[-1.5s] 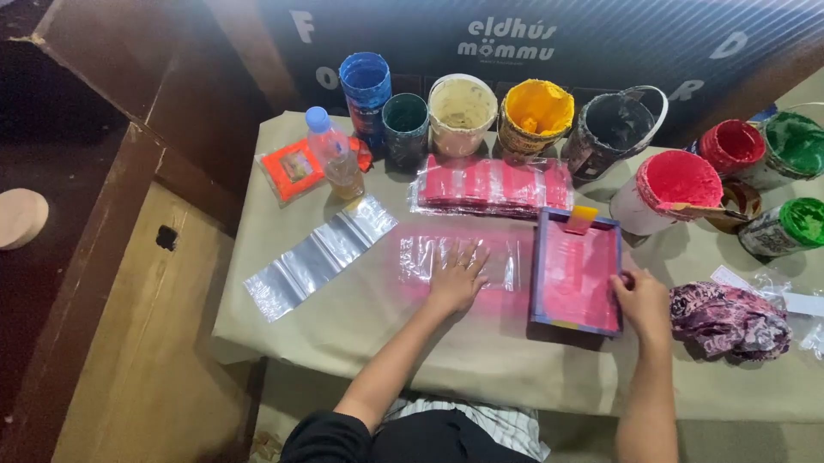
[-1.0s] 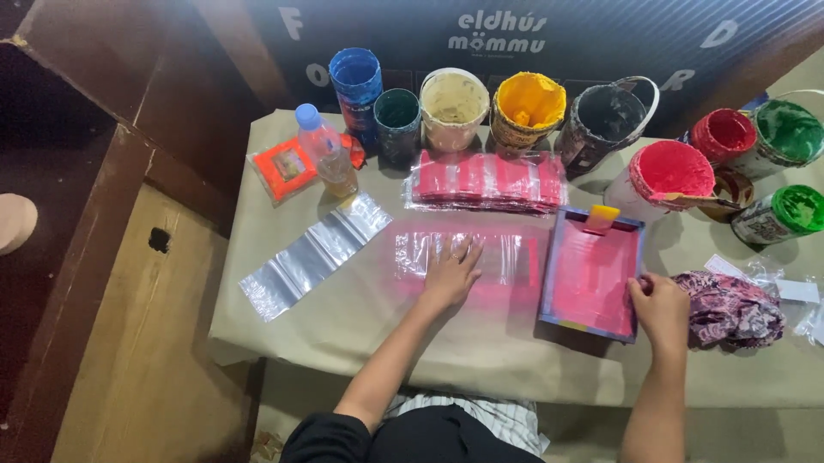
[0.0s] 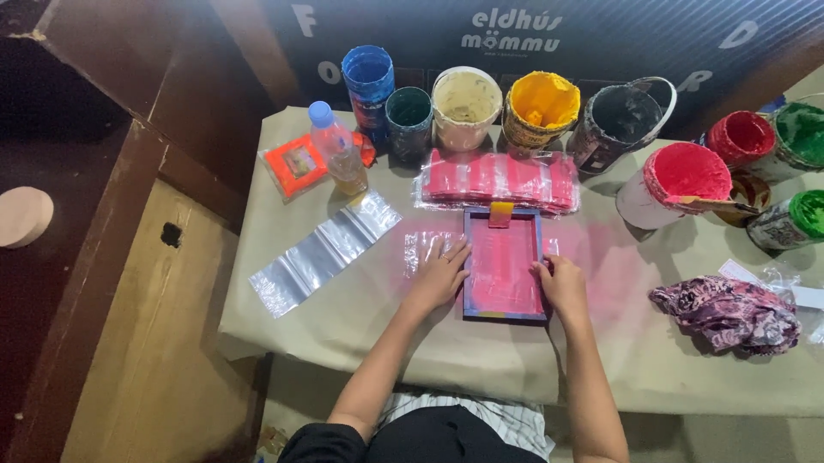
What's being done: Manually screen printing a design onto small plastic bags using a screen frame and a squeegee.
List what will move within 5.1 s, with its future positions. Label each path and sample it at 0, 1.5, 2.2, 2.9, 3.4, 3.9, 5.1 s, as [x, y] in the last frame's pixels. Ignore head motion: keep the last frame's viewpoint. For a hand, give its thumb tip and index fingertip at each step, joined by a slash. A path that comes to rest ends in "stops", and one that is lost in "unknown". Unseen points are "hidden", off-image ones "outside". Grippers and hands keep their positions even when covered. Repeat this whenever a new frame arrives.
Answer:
small yellow squeegee: [500, 215] [510, 268] [502, 288] [489, 264] [515, 246] [506, 282] [515, 232]
right hand: [535, 263]/[543, 257] [519, 275]/[510, 264] [512, 295]/[501, 284] [496, 272]/[485, 261] [522, 252]/[515, 245] [517, 287]/[507, 280] [518, 233]/[517, 229]

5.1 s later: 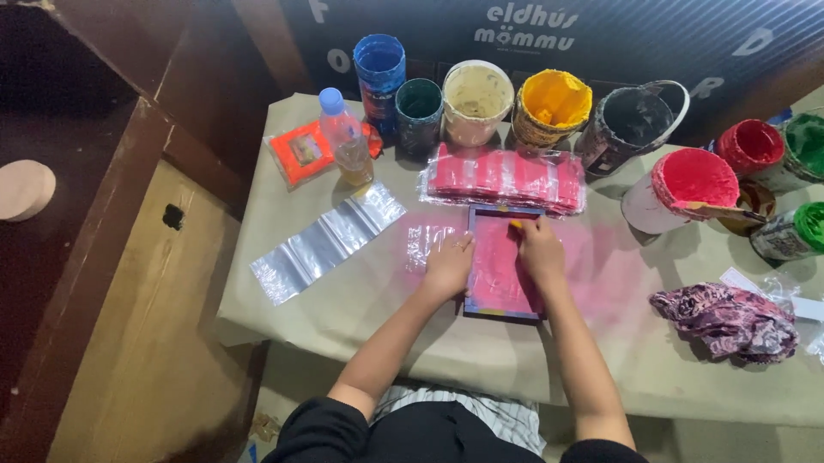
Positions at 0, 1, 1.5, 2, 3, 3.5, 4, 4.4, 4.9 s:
small yellow squeegee: [518, 228] [505, 240] [517, 267] [494, 247] [485, 275] [520, 276] [515, 295] [522, 268] [504, 273]
left hand: [474, 266]/[475, 244] [461, 287]/[471, 242] [471, 263]/[475, 246] [468, 282]/[474, 244] [464, 294]/[470, 238] stops
right hand: [520, 229]/[519, 225] [505, 245]/[504, 238] [521, 272]/[518, 264] [498, 252]/[493, 244] [488, 280]/[483, 272] [527, 282]/[520, 275] [524, 302]/[516, 292] [523, 272]/[527, 266] [510, 276]/[503, 270]

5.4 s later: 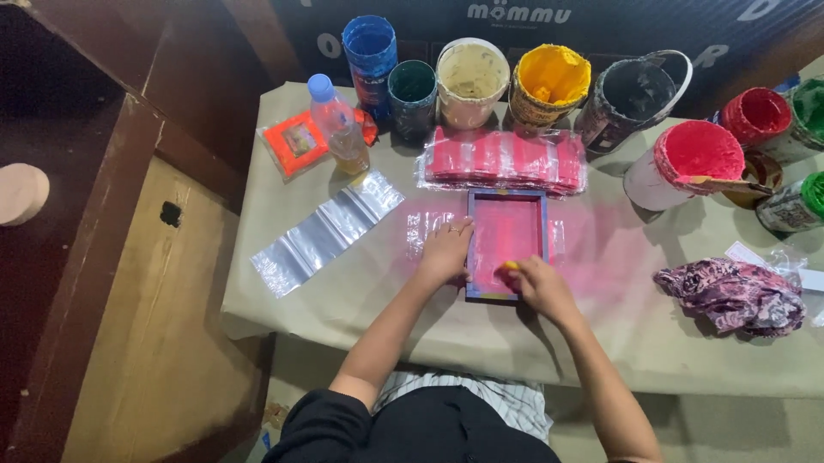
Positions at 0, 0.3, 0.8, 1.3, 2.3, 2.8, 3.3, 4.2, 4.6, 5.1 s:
small yellow squeegee: [511, 269] [511, 213] [507, 262] [503, 212] [517, 225] [518, 255] [506, 218] [498, 203] [493, 246] [509, 240]
left hand: [467, 282]/[471, 227] [465, 281]/[471, 227] [468, 283]/[471, 226] [468, 283]/[472, 227] [469, 284]/[472, 227] [468, 282]/[473, 227] [469, 283]/[473, 227] [466, 281]/[473, 227] [464, 278]/[473, 228] [472, 264]/[475, 229]
right hand: [516, 275]/[512, 267] [513, 216]/[509, 209] [516, 267]/[507, 258] [509, 216]/[504, 210] [522, 229]/[518, 223] [523, 260]/[519, 252] [511, 223]/[505, 215] [501, 206]/[499, 201] [499, 253]/[491, 245] [512, 246]/[507, 241]

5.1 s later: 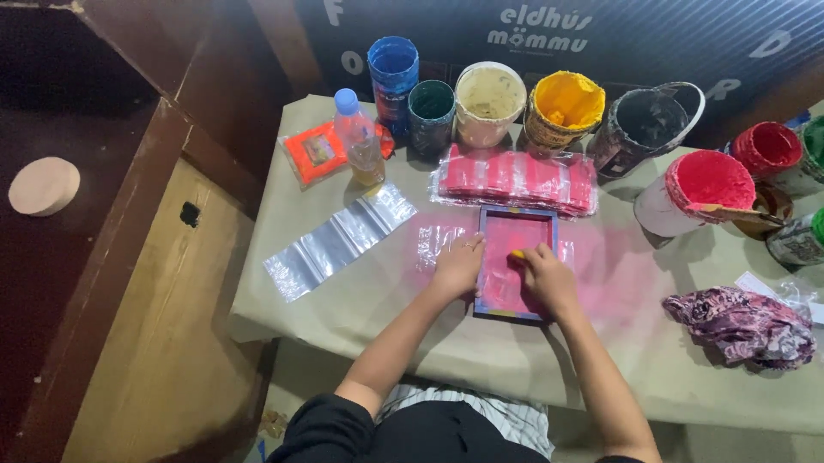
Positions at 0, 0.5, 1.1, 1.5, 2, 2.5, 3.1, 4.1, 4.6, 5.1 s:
small yellow squeegee: [519, 257] [523, 244] [529, 255] [515, 236] [518, 279] [531, 261] [508, 279] [518, 214] stops
left hand: [481, 279]/[485, 245] [473, 294]/[483, 244] [495, 258]/[491, 244] [482, 276]/[487, 244] [494, 253]/[491, 243] [476, 294]/[485, 244] [473, 294]/[484, 245] [490, 259]/[489, 246] [480, 290]/[481, 240] [470, 250]/[472, 230]
right hand: [521, 264]/[516, 258] [530, 251]/[523, 243] [535, 259]/[530, 253] [521, 241]/[516, 233] [524, 285]/[519, 277] [534, 263]/[535, 262] [504, 284]/[508, 277] [520, 216]/[520, 196] [552, 260]/[564, 243] [548, 274]/[560, 266]

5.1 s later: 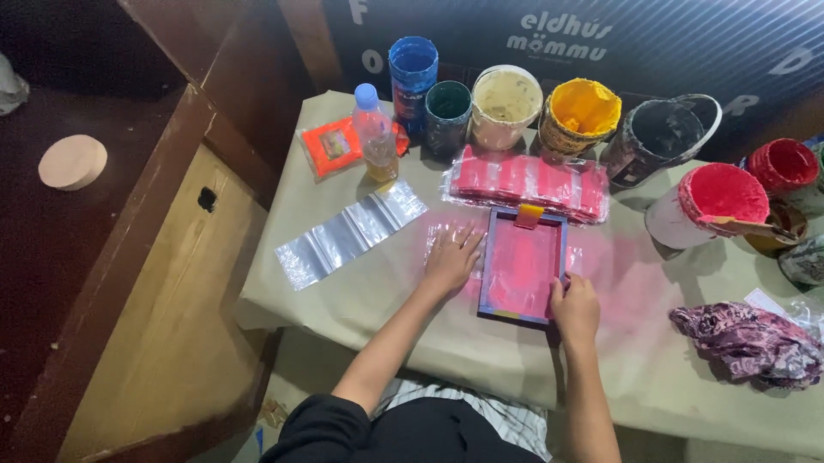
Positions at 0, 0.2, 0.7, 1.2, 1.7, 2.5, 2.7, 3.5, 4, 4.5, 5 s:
blue screen printing frame with pink mesh: [523, 268] [523, 267] [526, 264] [568, 272] [562, 273] [481, 259] stops
small yellow squeegee: [528, 216] [528, 216] [528, 216] [528, 216] [528, 216] [528, 216] [528, 216] [477, 256] [499, 235] [468, 275] [492, 224]
left hand: [478, 252]/[481, 233] [479, 253]/[483, 233] [483, 256]/[484, 233] [481, 260]/[482, 233] [446, 237]/[442, 220] [449, 248]/[451, 231] [447, 254]/[451, 234] [443, 253]/[453, 235] stops
right hand: [555, 281]/[566, 273] [554, 282]/[565, 274] [557, 282]/[567, 275] [601, 292]/[613, 287] [596, 292]/[608, 286] [507, 277]/[521, 268] [506, 255]/[522, 239] [486, 266]/[481, 258] [505, 241]/[506, 235] [472, 284]/[470, 273] [496, 226]/[497, 225]

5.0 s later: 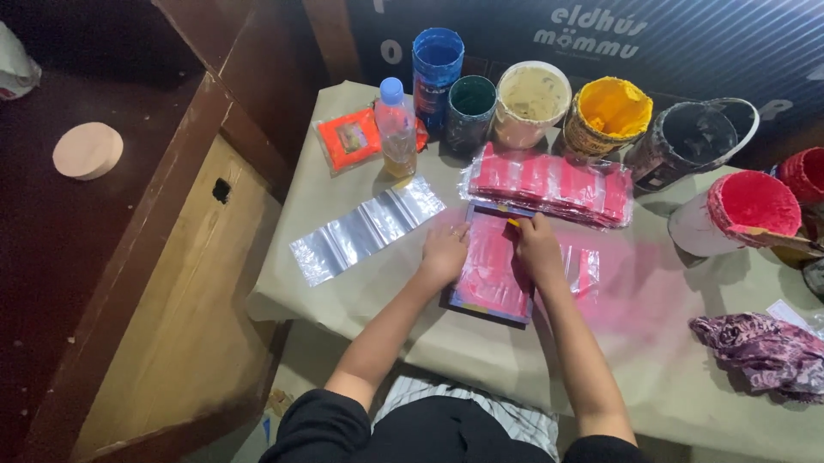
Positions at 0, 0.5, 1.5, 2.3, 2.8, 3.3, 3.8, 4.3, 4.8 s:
small yellow squeegee: [514, 226] [490, 301] [486, 306] [490, 279] [494, 254] [513, 228] [517, 240] [503, 257] [486, 265]
left hand: [457, 253]/[469, 238] [457, 254]/[470, 237] [464, 249]/[472, 236] [463, 247]/[469, 237] [465, 244]/[471, 236] [459, 249]/[469, 237] [465, 238]/[464, 234] [464, 242]/[468, 229] [461, 251]/[467, 235]
right hand: [516, 227]/[517, 227] [499, 310]/[494, 302] [499, 317]/[489, 302] [497, 295]/[492, 272] [496, 266]/[495, 259] [515, 238]/[517, 229] [522, 244]/[522, 240] [505, 271]/[504, 259] [496, 276]/[494, 265]

